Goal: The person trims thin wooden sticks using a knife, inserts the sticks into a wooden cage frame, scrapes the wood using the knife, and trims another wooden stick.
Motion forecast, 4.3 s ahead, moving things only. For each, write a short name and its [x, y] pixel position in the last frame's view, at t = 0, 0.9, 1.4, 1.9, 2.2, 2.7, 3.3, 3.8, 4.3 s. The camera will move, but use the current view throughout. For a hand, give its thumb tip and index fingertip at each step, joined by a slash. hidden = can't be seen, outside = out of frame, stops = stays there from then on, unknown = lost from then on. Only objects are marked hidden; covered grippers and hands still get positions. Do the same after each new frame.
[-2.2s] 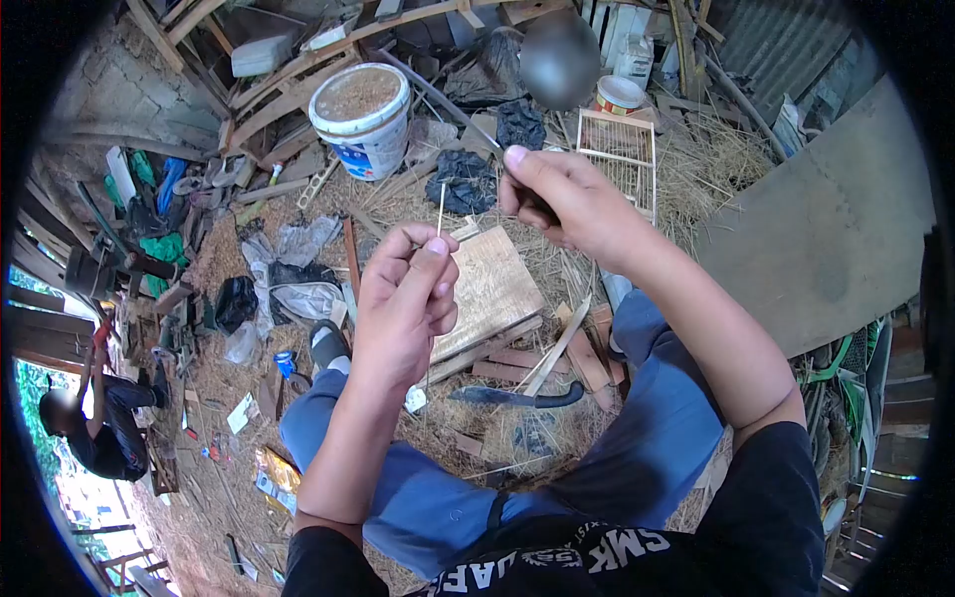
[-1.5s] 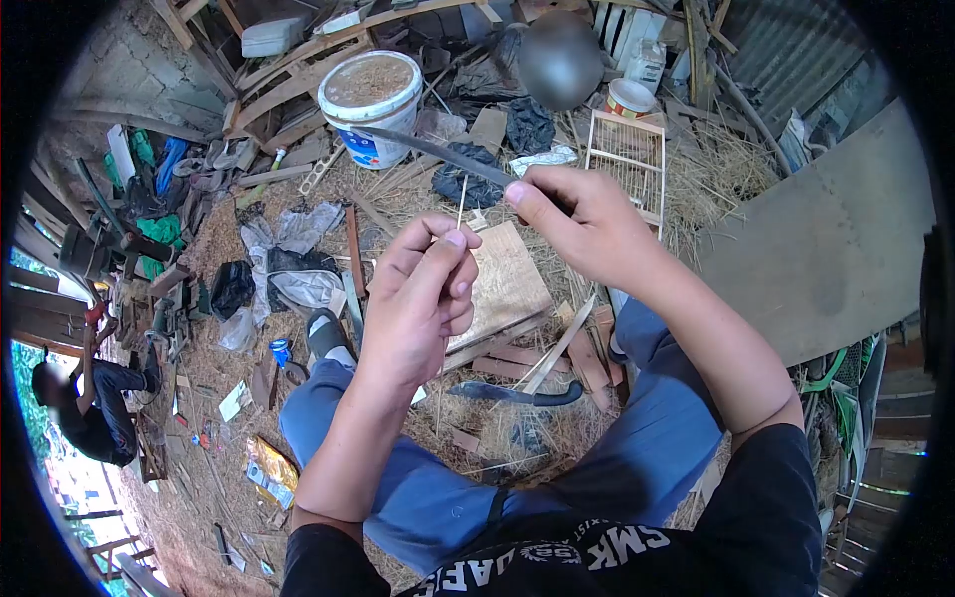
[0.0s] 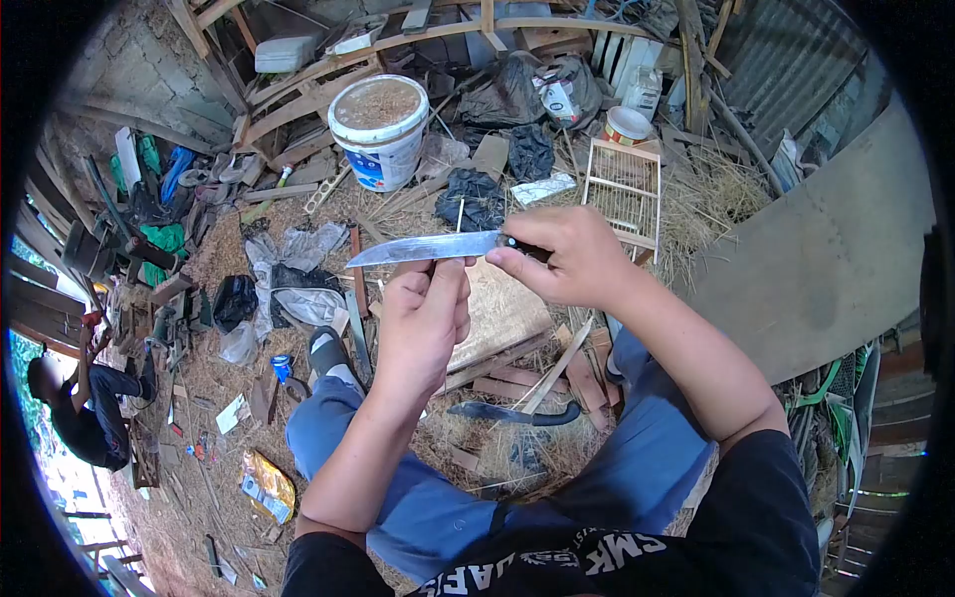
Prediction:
knife with black handle: [466, 243] [530, 141] [494, 185] [465, 245] [540, 143] [502, 273] [488, 315] stops
long thin wooden stick: [457, 266] [463, 254] [461, 253] [459, 278] [456, 299] [360, 227] [369, 229] [384, 217] [406, 223]
left hand: [456, 255]/[470, 265] [464, 257]/[478, 267] [460, 257]/[474, 269] [456, 256]/[471, 270] [454, 252]/[472, 261] [311, 214]/[318, 207] [305, 228]/[311, 220] [305, 224]/[311, 214] [345, 216]/[353, 208]
right hand: [496, 258]/[527, 253] [549, 163]/[572, 182] [518, 205]/[554, 216] [495, 261]/[530, 254] [548, 157]/[572, 174] [513, 279]/[519, 272] [480, 291]/[485, 276] [491, 187]/[479, 212] [495, 247]/[501, 248]

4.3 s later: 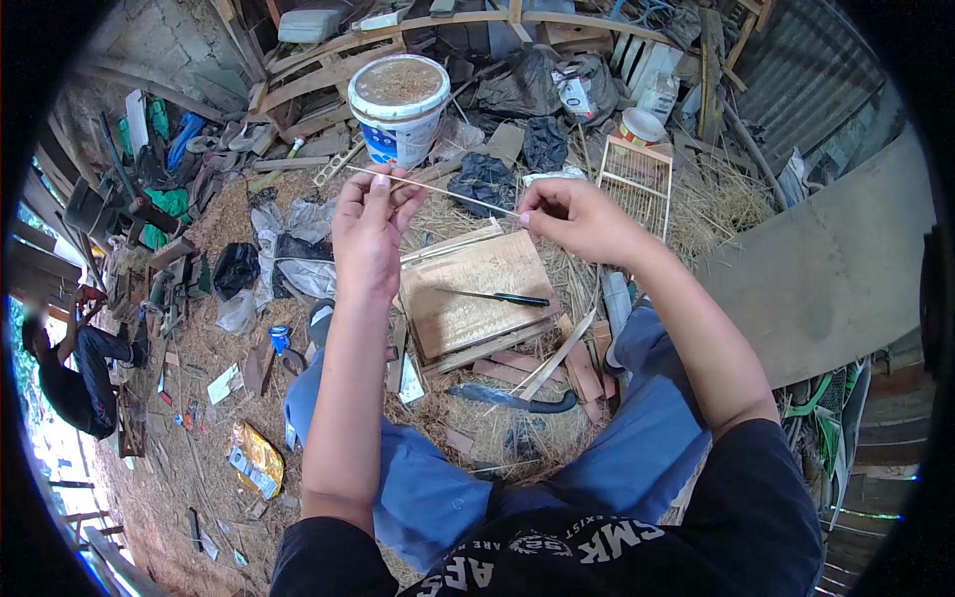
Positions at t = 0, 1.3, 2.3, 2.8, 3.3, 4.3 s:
long thin wooden stick: [439, 190] [499, 196] [572, 169] [691, 188] [677, 208] [746, 196]
wooden cage frame: [634, 194] [634, 194] [634, 194] [634, 194] [638, 197] [626, 126]
left hand: [378, 177]/[385, 170] [410, 182]/[427, 194] [464, 191]/[463, 193] [572, 253]/[569, 261] [600, 194]/[592, 199] [474, 186]/[497, 189]
right hand: [523, 221]/[528, 223] [542, 219]/[547, 216] [555, 175]/[551, 176] [676, 194]/[668, 210] [661, 218]/[657, 226] [726, 205]/[705, 218]

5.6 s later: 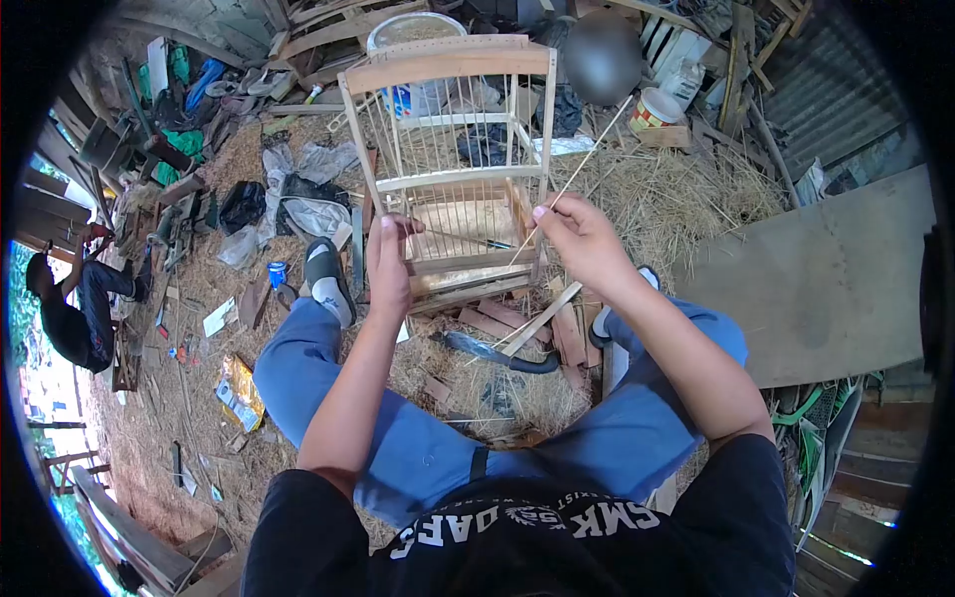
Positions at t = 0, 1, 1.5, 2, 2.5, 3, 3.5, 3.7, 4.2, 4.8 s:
long thin wooden stick: [570, 181] [567, 176] [566, 179] [574, 177] [570, 178] [557, 197] [579, 235] [605, 244] [603, 275] [598, 270]
wooden cage frame: [455, 167] [455, 172] [455, 179] [449, 177] [438, 167] [450, 187] stops
left hand: [384, 218]/[407, 225] [405, 218]/[392, 198] [390, 213]/[396, 206] [407, 230]/[401, 226] [418, 236]/[398, 233] [430, 248]/[417, 250] [443, 279]/[436, 266] [440, 285]/[437, 274] stops
right hand: [536, 217]/[531, 231] [537, 210]/[533, 214] [537, 219]/[534, 227] [539, 225]/[539, 226] [529, 213]/[525, 215] [525, 232]/[523, 233] [552, 248]/[550, 247] [550, 255]/[544, 250] [537, 263]/[530, 248] [534, 264]/[527, 252]

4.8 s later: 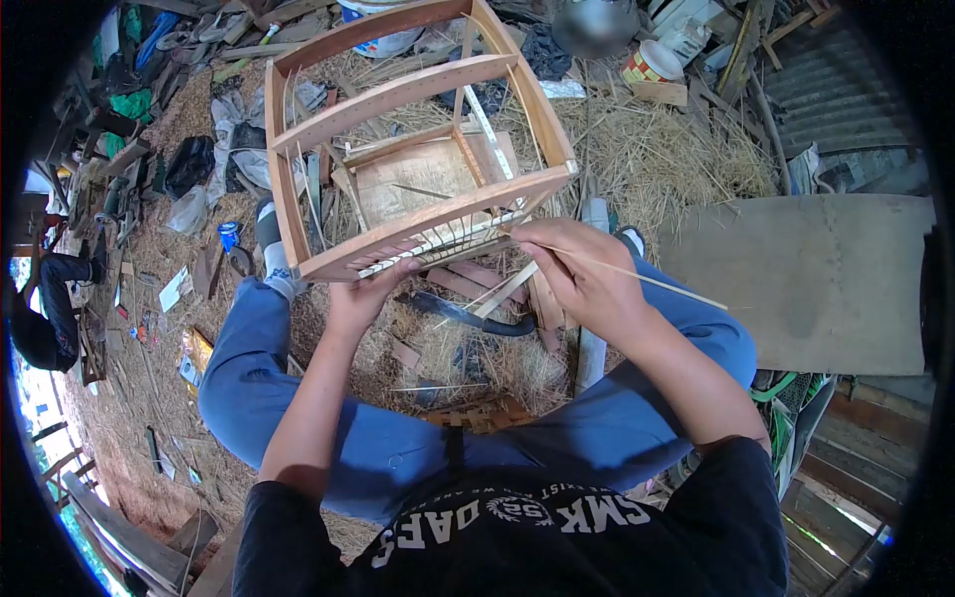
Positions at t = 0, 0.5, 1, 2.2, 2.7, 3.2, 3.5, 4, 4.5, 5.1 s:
long thin wooden stick: [615, 269] [596, 294] [622, 258] [605, 188] [654, 209] [634, 223] [627, 220] [625, 252] [624, 238] [596, 269]
wooden cage frame: [421, 149] [424, 149] [430, 152] [434, 148] [442, 144] [445, 143] stops
left hand: [412, 265]/[407, 250] [418, 266]/[413, 243] [419, 272]/[414, 251] [423, 266]/[421, 250] [431, 263]/[428, 248] stops
right hand: [533, 253]/[525, 238] [512, 278]/[503, 266] [536, 246]/[532, 234] [552, 250]/[540, 206] [663, 203]/[658, 169] [591, 224]/[571, 230] [565, 226]/[560, 224] [523, 237]/[520, 224] [523, 234]/[520, 221] [519, 242]/[510, 226]

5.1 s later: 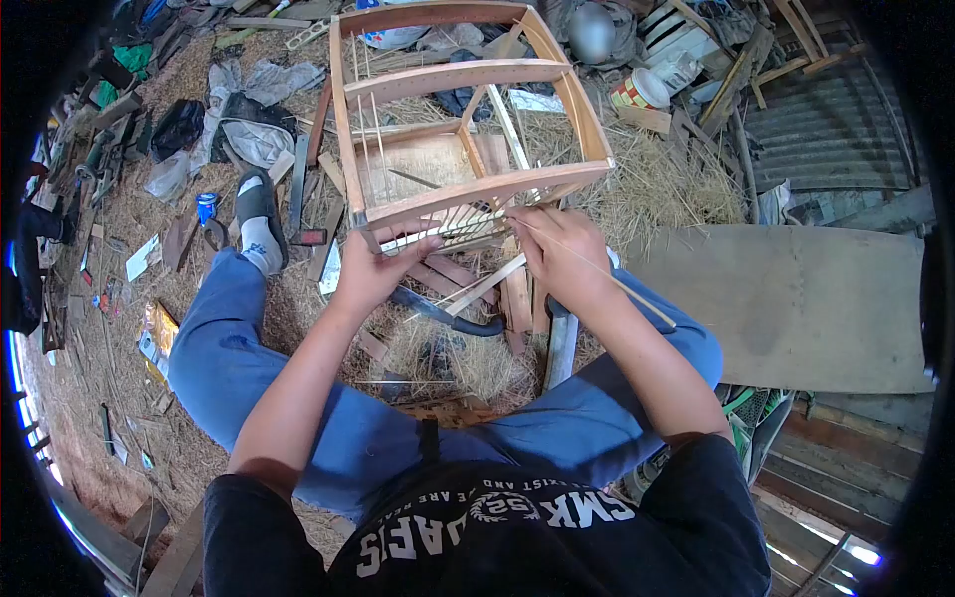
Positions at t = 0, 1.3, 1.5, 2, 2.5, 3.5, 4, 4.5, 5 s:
long thin wooden stick: [589, 264] [550, 245] [579, 225] [656, 173] [623, 172] [640, 189] [608, 186] [545, 204] [526, 167]
wooden cage frame: [464, 133] [469, 127] [465, 131] [442, 161] [438, 185] [444, 184] [438, 187] [438, 151] [406, 128]
left hand: [434, 245]/[428, 229] [435, 242]/[435, 228] [433, 248]/[431, 234] [419, 263]/[426, 243] [425, 273]/[431, 249] [423, 267]/[428, 243] [425, 264]/[423, 242] [408, 252]/[404, 237] [379, 149]/[356, 133]
right hand: [520, 234]/[513, 218] [516, 224]/[520, 217] [519, 231]/[522, 222] [600, 213]/[588, 224] [570, 221]/[546, 217] [589, 239]/[571, 244] [578, 246]/[560, 249] [538, 243]/[537, 245] [523, 208]/[528, 210]

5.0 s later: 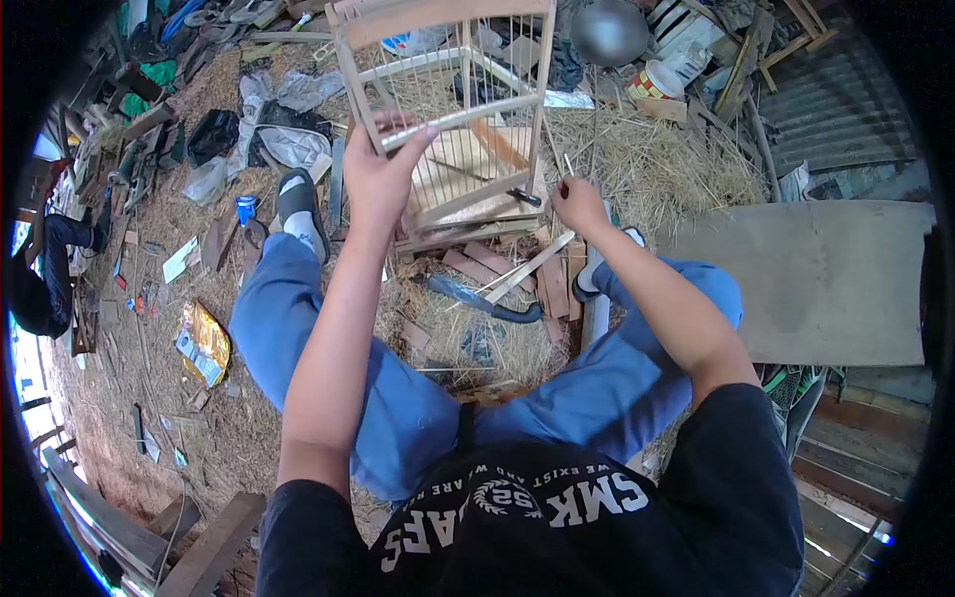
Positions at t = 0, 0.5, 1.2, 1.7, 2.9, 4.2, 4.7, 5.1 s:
wooden cage frame: [451, 112] [448, 135] [450, 156] [430, 158] [432, 135] [425, 109] stops
short thin stick: hidden hidden hidden hidden [491, 283] [525, 116] [528, 130] [512, 151]
left hand: [428, 131]/[406, 118] [434, 131]/[415, 126] [430, 167]/[422, 160] [407, 177]/[403, 176] [423, 173]/[420, 175] [412, 166]/[387, 161] [422, 187]/[337, 161] [488, 182]/[485, 162]
right hand: [554, 191]/[560, 193] [533, 209]/[539, 203] [467, 311]/[471, 310] [435, 336]/[432, 330] [500, 263]/[502, 258] [536, 118]/[541, 115] [536, 125]/[540, 123] [522, 129]/[527, 126]

